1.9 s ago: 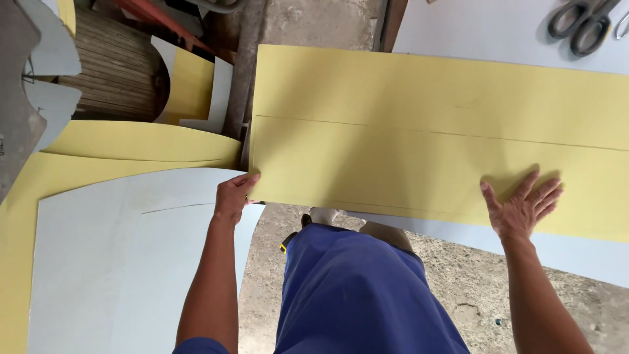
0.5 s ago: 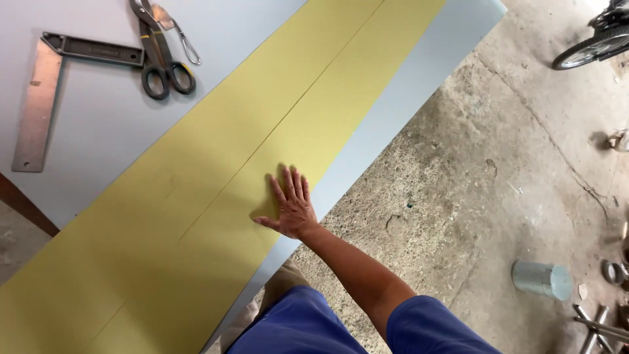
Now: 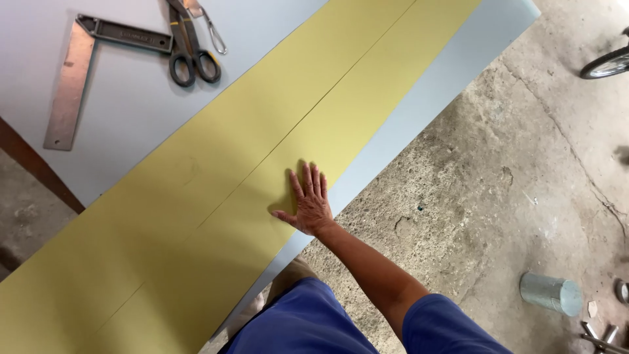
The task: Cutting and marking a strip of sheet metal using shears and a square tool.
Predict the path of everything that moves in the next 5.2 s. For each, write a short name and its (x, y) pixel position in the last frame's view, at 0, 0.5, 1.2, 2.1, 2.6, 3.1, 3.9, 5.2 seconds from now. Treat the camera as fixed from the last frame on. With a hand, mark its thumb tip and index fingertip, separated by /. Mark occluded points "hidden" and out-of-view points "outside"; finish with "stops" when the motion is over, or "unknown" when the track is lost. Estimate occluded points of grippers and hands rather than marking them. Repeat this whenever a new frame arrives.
narrow yellow sheet metal strip: (310, 162) (297, 162) (262, 180) (268, 188) (365, 60) stops
right hand: (272, 218)/(290, 170) (264, 218)/(280, 171) (259, 205)/(273, 159) (261, 206)/(276, 166) (265, 203)/(283, 161) (360, 163)/(363, 155) (490, 18)/(487, 21) outside

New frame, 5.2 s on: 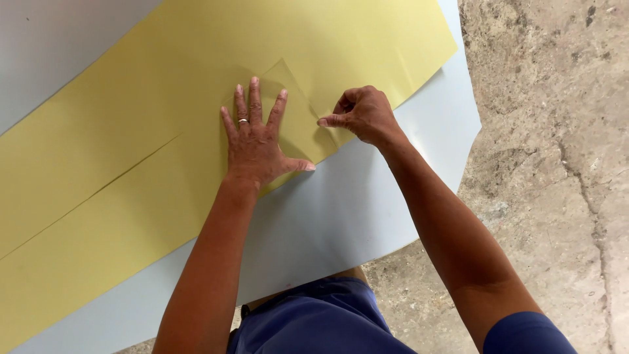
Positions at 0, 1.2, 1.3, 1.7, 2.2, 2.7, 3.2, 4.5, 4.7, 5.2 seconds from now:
narrow yellow sheet metal strip: (30, 290) (30, 290) (30, 290) (30, 290) (30, 290) (30, 290) (30, 290) outside outside outside
left hand: (313, 174)/(283, 92) (308, 172)/(274, 90) (308, 174)/(275, 91) (263, 243)/(219, 225) outside outside outside outside outside outside
right hand: (321, 123)/(338, 120) (314, 123)/(333, 120) (315, 124)/(334, 121) (367, 99)/(388, 94) (322, 69)/(335, 35) (99, 289)/(79, 248) (15, 353)/outside (42, 341)/(25, 291) (40, 333)/(25, 292) outside

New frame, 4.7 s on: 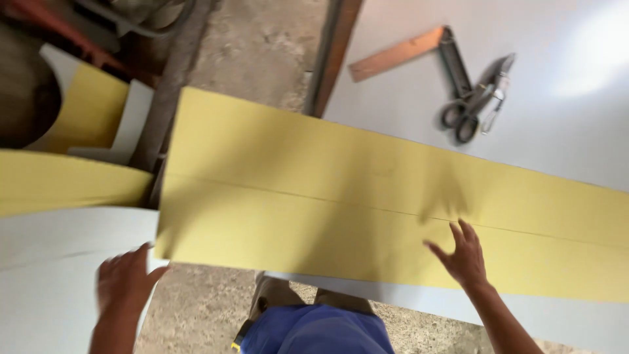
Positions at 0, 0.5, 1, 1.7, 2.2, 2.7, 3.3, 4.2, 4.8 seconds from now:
thin metal scriber: (492, 116) (498, 111) (428, 86) (158, 175) (154, 178) (153, 178) (168, 172) (295, 188) (315, 196)
left hand: (170, 267)/(150, 247) (203, 284)/(168, 274) (264, 201)/(187, 187) (258, 192)/(187, 178) (256, 193)/(186, 173) (253, 194)/(183, 174) (257, 195)/(188, 174) (323, 212)/(264, 197) (383, 224)/(327, 200)
right hand: (426, 249)/(457, 220) (483, 111)/(495, 118) (436, 88)/(442, 85) (185, 169)/(176, 166) (184, 175)/(178, 171) (187, 178)/(184, 175) (199, 173)/(187, 170) (305, 182)/(298, 181) (317, 188)/(309, 188)

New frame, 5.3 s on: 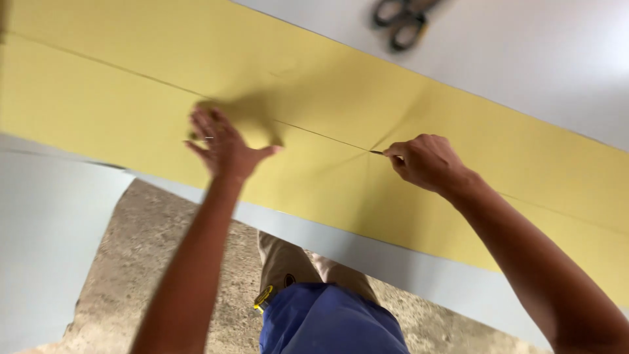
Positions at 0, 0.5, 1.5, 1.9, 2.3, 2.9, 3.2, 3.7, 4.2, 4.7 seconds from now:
thin metal scriber: (389, 154) (444, 182) (533, 213) (551, 219) (511, 214) (559, 231) (581, 239) (576, 241) (571, 243) (592, 257)
left hand: (282, 148)/(213, 105) (307, 166)/(244, 129) (424, 252)/(434, 213) (431, 258)/(425, 215) (585, 301)/(600, 275) (513, 275)/(515, 241) (474, 255)/(469, 223) (564, 288)/(606, 278) (523, 300)/(554, 269) (525, 295)/(563, 267)
right hand: (398, 156)/(388, 156) (455, 185)/(443, 184) (532, 216)/(525, 215) (562, 229)/(549, 225) (514, 214)/(507, 210) (560, 235)/(553, 231) (584, 242)/(576, 239) (550, 237)/(550, 241) (576, 246)/(568, 250) (594, 260)/(588, 257)

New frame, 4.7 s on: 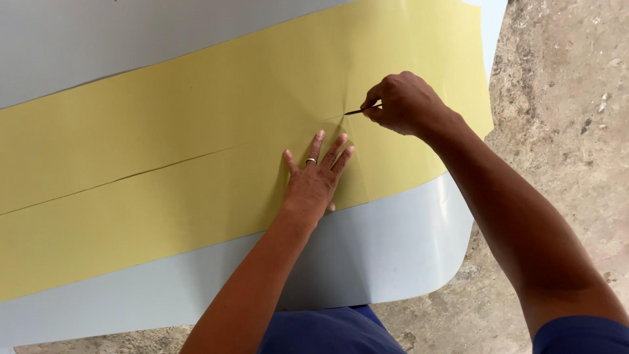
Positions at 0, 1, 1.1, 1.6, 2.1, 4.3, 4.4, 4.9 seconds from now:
thin metal scriber: (368, 109) (354, 127) (356, 138) (373, 182) (385, 195) (115, 192) (109, 191) (9, 163)
left hand: (329, 207)/(350, 146) (323, 204)/(342, 140) (323, 205)/(341, 140) (325, 197)/(341, 131) (325, 194)/(340, 126) unknown
right hand: (369, 112)/(367, 112) (362, 131)/(366, 139) (363, 141)/(369, 149) (380, 189)/(383, 190) (388, 195)/(393, 200) (116, 201)/(128, 205) (109, 199)/(122, 203) (26, 176)/(45, 182)

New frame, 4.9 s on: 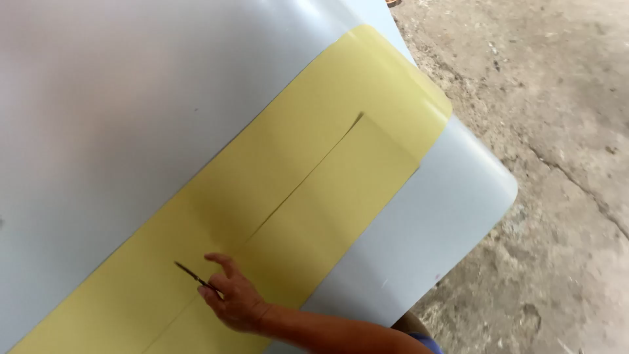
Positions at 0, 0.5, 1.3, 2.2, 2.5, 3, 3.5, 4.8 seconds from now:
metal try square with black handle: hidden (268, 156) (312, 125) (289, 110) (283, 109) (276, 114) (274, 107) (284, 106)
thin metal scriber: (200, 280) (310, 173) (335, 137) (390, 169) (386, 175) (403, 166) (353, 173) (353, 171)
right hand: (213, 286)/(225, 287) (306, 191)/(307, 186) (334, 139)/(346, 153) (390, 176)/(388, 172) (384, 181)/(386, 174) (402, 170)/(405, 168) (347, 184)/(357, 165) (349, 179)/(357, 161)

